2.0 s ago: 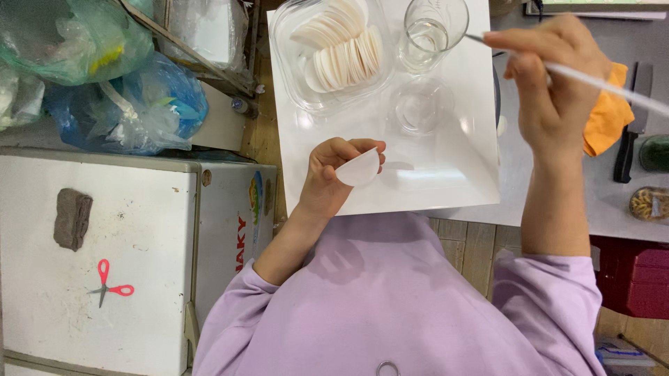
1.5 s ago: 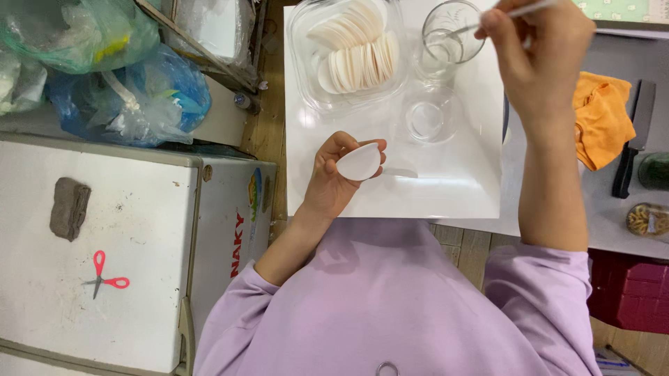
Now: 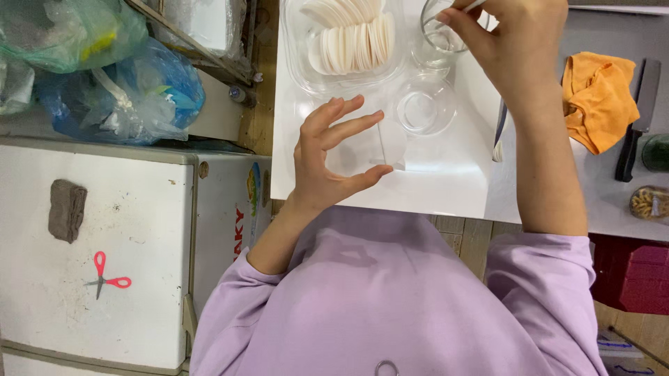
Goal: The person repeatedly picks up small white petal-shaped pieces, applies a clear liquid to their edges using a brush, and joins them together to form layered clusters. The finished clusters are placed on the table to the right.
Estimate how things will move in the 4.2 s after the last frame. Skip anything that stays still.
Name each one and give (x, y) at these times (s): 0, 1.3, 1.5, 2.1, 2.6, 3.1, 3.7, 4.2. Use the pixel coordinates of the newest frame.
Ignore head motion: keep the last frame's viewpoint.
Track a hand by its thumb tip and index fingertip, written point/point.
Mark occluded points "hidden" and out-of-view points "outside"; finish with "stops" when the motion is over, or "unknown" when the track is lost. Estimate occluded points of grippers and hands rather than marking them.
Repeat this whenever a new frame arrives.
thin white brush: (469, 7) (500, 169) (493, 192) (468, 179) (487, 169) (459, 191) (468, 170) (468, 168)
white layered petal cluster: (382, 143) (381, 160) (377, 159) (421, 199) (445, 170) (418, 186) (423, 150) (421, 149)
white petal piece: (389, 163) hidden hidden hidden (389, 160) (401, 158) (411, 151) (415, 150)
left hand: (394, 166)/(344, 107) (393, 176)/(384, 122) (388, 174)/(379, 121) (408, 224)/(393, 194) (376, 169)/(378, 151) (386, 154)/(377, 153) (395, 158)/(388, 165) (404, 159)/(396, 163)
right hand: (454, 17)/(466, 14) (444, 160)/(440, 152) (441, 180)/(437, 173) (436, 191)/(443, 187) (456, 168)/(465, 168) (424, 189)/(436, 183) (430, 150)/(444, 151) (429, 148)/(445, 150)

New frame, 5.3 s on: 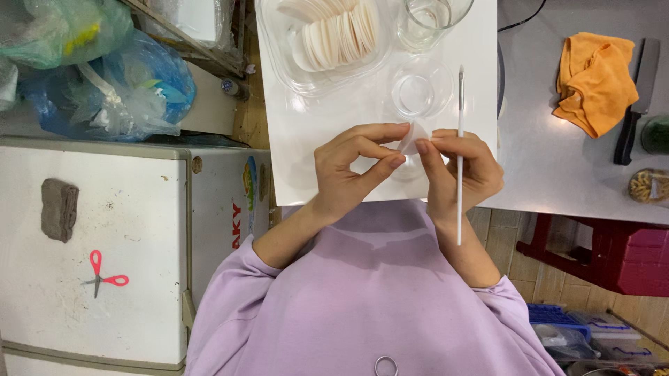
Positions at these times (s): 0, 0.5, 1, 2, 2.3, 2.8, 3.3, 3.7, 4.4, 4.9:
thin white brush: (460, 157) (450, 172) (444, 159) (439, 173) (453, 172) (452, 170) (450, 172) (439, 175) (434, 169) (467, 187)
white layered petal cluster: (414, 139) (403, 157) (400, 166) (302, 138) (307, 140) stops
white folded petal piece: hidden hidden hidden hidden hidden hidden (294, 65) (297, 60) (388, 166) (399, 177)
left hand: (401, 158)/(394, 154) (390, 155)/(375, 138) (393, 171)/(359, 153) (291, 133)/(296, 122) (269, 93)/(264, 89) (286, 65)/(291, 57) (281, 66)/(280, 62) (275, 66)/(281, 57) (382, 181)/(393, 152) (387, 203)/(381, 171)
right hand: (422, 139)/(437, 140) (402, 162)/(427, 167) (392, 189)/(415, 154) (416, 163)/(420, 161) (449, 182)/(430, 157) (448, 182)/(427, 156) (445, 181)/(423, 155) (433, 184)/(411, 159) (396, 156)/(395, 150) (412, 166)/(411, 150)

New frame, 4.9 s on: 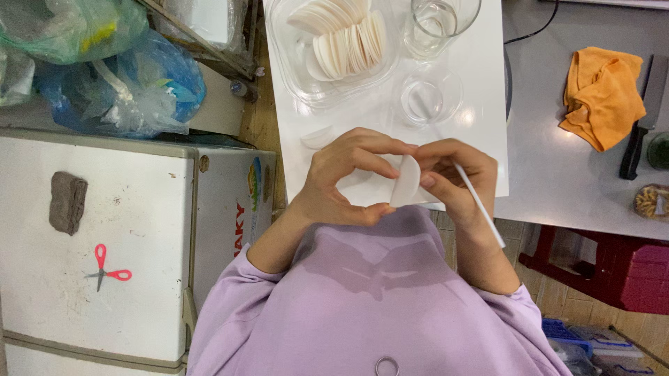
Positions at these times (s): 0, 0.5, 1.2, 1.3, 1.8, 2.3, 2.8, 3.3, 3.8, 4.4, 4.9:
thin white brush: (473, 193) (458, 202) outside outside (518, 178) (509, 170) (470, 156) (325, 142) (372, 147) (449, 170) (442, 169)
white layered petal cluster: (317, 137) (317, 137) (317, 137) (317, 137) (317, 137) (317, 137) (315, 141) (313, 146) (322, 140) (375, 177) (377, 176)
white folded petal piece: (406, 181) (410, 182) (389, 166) (387, 165) (391, 166) (391, 175) (345, 160) (273, 179) (298, 186) (370, 179) (376, 176)
left hand: (393, 206)/(389, 174) (392, 208)/(401, 180) (369, 180)/(377, 158) (365, 178)/(374, 158) (359, 172)/(381, 158) (362, 180)/(383, 166) (325, 178)/(335, 141) (262, 203)/(256, 164) (285, 208)/(284, 171) (361, 195)/(355, 160) (369, 199)/(369, 174)
right hand: (419, 170)/(418, 154) (385, 207)/(402, 201) outside (446, 1)/(470, 3) (501, 193)/(494, 164) (482, 167)/(482, 155) (412, 198)/(416, 157) (338, 149)/(320, 138) (350, 143)/(341, 136) (387, 179)/(388, 177) (386, 175)/(389, 178)

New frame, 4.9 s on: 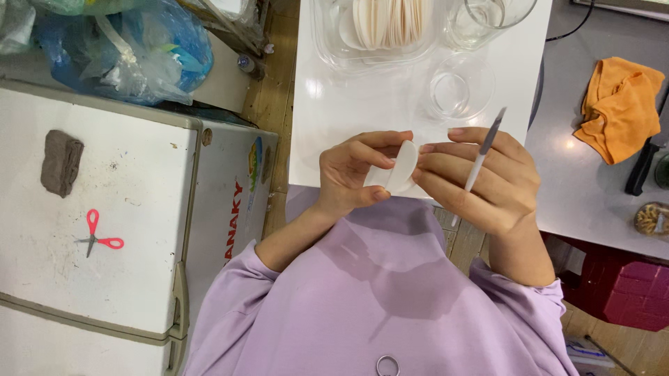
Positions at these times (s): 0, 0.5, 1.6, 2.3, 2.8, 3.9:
thin white brush: (478, 167) (483, 136) (461, 134) (448, 141) (605, 6) (511, 192)
white layered petal cluster: (403, 167) (405, 149) (395, 150) (405, 155) (388, 141) (387, 151)
white folded petal piece: (400, 167) (403, 149) hidden hidden hidden hidden
left hand: (387, 190)/(390, 164) (385, 170)/(393, 153) (392, 153)/(391, 141) (390, 157)/(393, 152) (380, 137)/(385, 121) (375, 140)/(389, 128)
right hand: (414, 167)/(419, 170) (419, 147)/(422, 149) (408, 150)/(414, 142) (415, 159)/(412, 146) outside/(551, 15) (484, 179)/(473, 167)

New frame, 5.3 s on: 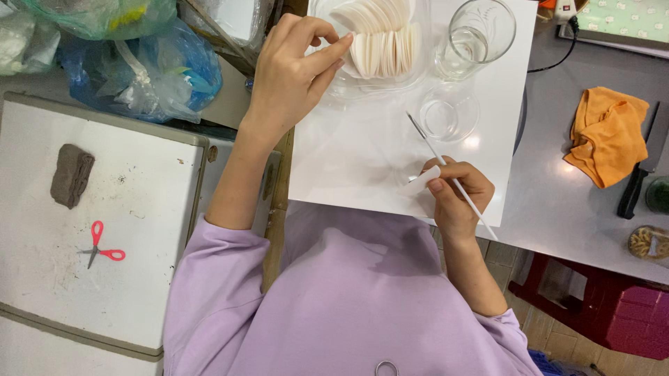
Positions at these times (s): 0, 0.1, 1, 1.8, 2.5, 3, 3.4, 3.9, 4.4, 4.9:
thin white brush: (452, 175) (451, 176) (446, 173) (446, 183) (458, 173) (456, 170) (454, 174) (449, 166) (453, 161) (466, 168)
white layered petal cluster: (422, 181) (423, 180) (414, 177) (415, 177) (415, 158) (414, 162) (413, 171) (418, 162) (422, 168) (423, 169)
white petal piece: (350, 61) (350, 62) (352, 76) (415, 152) (409, 158) (411, 161) hidden hidden hidden hidden
left hand: (335, 60)/(350, 39) (337, 61)/(349, 40) (343, 69)/(335, 64) (399, 152)/(396, 154) (399, 160)/(391, 163) (400, 163)/(395, 155) (406, 174)/(401, 150) (421, 157)/(417, 148) (420, 167)/(424, 149) (431, 185)/(433, 140)
right hand: (430, 177)/(432, 177) (429, 178)/(430, 175) (423, 174)/(426, 169) (415, 178)/(427, 172) (423, 159)/(434, 155) (422, 160)/(434, 157) (414, 174)/(430, 170) (416, 165)/(428, 153) (431, 165)/(435, 157) (423, 174)/(447, 163)

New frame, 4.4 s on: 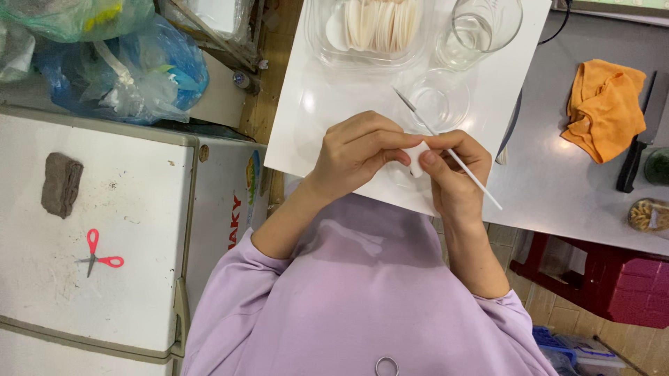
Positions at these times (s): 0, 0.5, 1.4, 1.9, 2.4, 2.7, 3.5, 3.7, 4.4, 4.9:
thin white brush: (447, 148) (461, 155) (457, 169) (450, 165) (459, 172) (468, 174) (561, 172) (544, 179) (530, 155) (503, 152)
white layered petal cluster: (416, 158) (416, 158) (414, 176) (420, 174) (421, 179) (429, 177) (544, 155) (526, 166) hidden hidden
left hand: (413, 157)/(416, 139) (425, 175)/(424, 129) (405, 216)/(421, 159) (404, 207)/(414, 154) (431, 204)/(434, 152) (434, 212)/(437, 150) (380, 166)/(368, 119) (349, 125)/(341, 93) (342, 111)/(326, 48) (341, 117)/(325, 45)
right hand: (426, 154)/(429, 145) (418, 163)/(441, 150) (433, 199)/(450, 178) (444, 193)/(447, 176) (443, 200)/(450, 181) (453, 201)/(458, 182) (537, 157)/(553, 165) (531, 161)/(538, 173) (519, 161)/(505, 154) (485, 141)/(485, 152)

